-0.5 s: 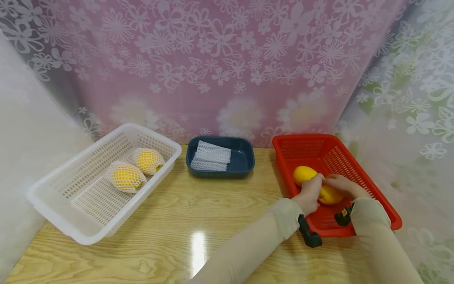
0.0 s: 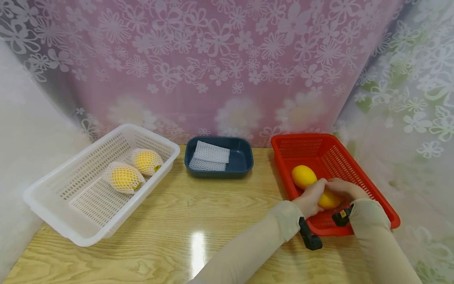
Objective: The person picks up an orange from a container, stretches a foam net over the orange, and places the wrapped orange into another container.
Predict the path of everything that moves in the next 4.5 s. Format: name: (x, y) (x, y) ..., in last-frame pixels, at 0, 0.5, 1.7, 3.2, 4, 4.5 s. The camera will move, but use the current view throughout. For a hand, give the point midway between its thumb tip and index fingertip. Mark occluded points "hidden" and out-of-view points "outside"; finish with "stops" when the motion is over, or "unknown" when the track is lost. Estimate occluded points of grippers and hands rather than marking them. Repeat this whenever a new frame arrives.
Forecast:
yellow-orange fruit: (328, 199) (339, 187) (258, 178) (212, 207) (217, 209) (218, 212)
left hand: (329, 184) (336, 178) (262, 175) (223, 206) (228, 207) (229, 210)

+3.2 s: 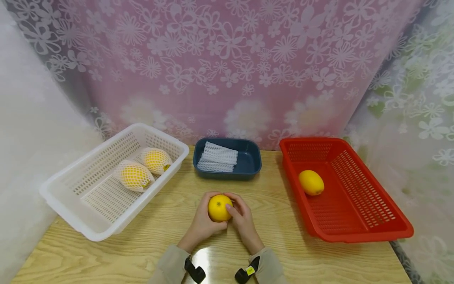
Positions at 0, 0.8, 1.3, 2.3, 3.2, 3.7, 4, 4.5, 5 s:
white foam net sleeve: (220, 154) (220, 154) (220, 154) (219, 153) (217, 155) (218, 145) (223, 141) (227, 139) (230, 152)
right hand: (230, 199) (236, 198) (243, 194) (229, 152) (228, 157) (231, 147) (235, 143) (240, 142) (245, 157)

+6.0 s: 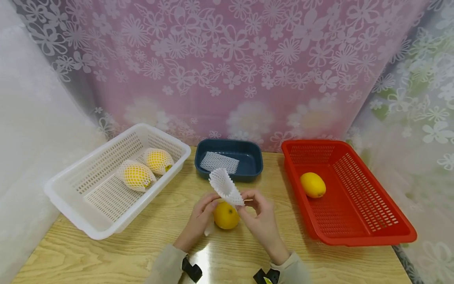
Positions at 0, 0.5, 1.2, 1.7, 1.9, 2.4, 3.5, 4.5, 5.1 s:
white foam net sleeve: (226, 187) (219, 218) (229, 224) (232, 225) (233, 227) (229, 226) (229, 223) (228, 209) (228, 209)
left hand: (225, 197) (226, 198) (229, 200) (230, 200) (231, 201) (225, 208) (228, 209) (222, 194) (221, 198)
right hand: (242, 202) (232, 214) (235, 198) (235, 201) (235, 203) (239, 202) (241, 195) (248, 191) (246, 195)

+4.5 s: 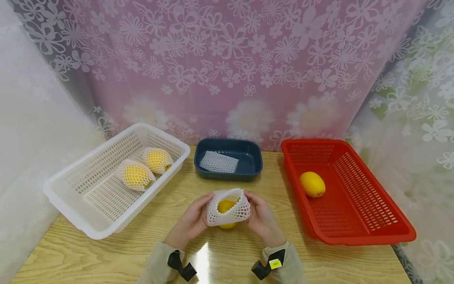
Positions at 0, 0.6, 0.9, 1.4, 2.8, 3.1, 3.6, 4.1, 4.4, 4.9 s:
left hand: (221, 193) (220, 197) (221, 199) (221, 201) (232, 206) (237, 210) (234, 212) (235, 212) (235, 213) (232, 210)
right hand: (247, 191) (246, 195) (245, 198) (242, 202) (243, 202) (244, 201) (244, 203) (244, 204) (244, 203) (238, 201)

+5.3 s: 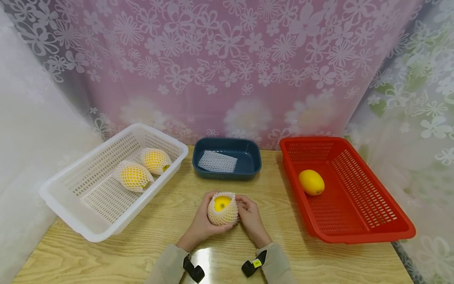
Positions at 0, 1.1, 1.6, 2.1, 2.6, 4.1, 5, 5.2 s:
yellow-orange fruit: (222, 209) (219, 202) (219, 201) (217, 203) (219, 203) (222, 209) (228, 202) (228, 202)
white foam net sleeve: (222, 210) (219, 203) (219, 202) (217, 203) (219, 204) (222, 210) (229, 203) (229, 202)
left hand: (231, 208) (225, 202) (224, 201) (223, 201) (225, 203) (222, 204) (227, 200) (229, 202)

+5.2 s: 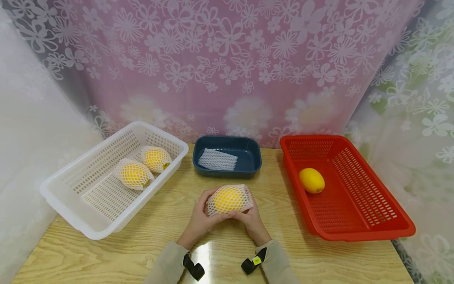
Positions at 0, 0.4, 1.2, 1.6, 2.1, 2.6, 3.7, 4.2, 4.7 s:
yellow-orange fruit: (228, 200) (228, 200) (226, 202) (224, 203) (221, 201) (217, 200) (170, 197) (127, 180) (102, 181)
white foam net sleeve: (229, 200) (229, 200) (227, 202) (226, 203) (223, 201) (219, 200) (171, 197) (129, 180) (102, 181)
left hand: (229, 200) (226, 205) (229, 200) (229, 201) (226, 199) (223, 198) (175, 194) (131, 174) (106, 174)
right hand: (238, 196) (238, 196) (234, 198) (234, 199) (236, 197) (233, 197) (190, 196) (155, 170) (128, 173)

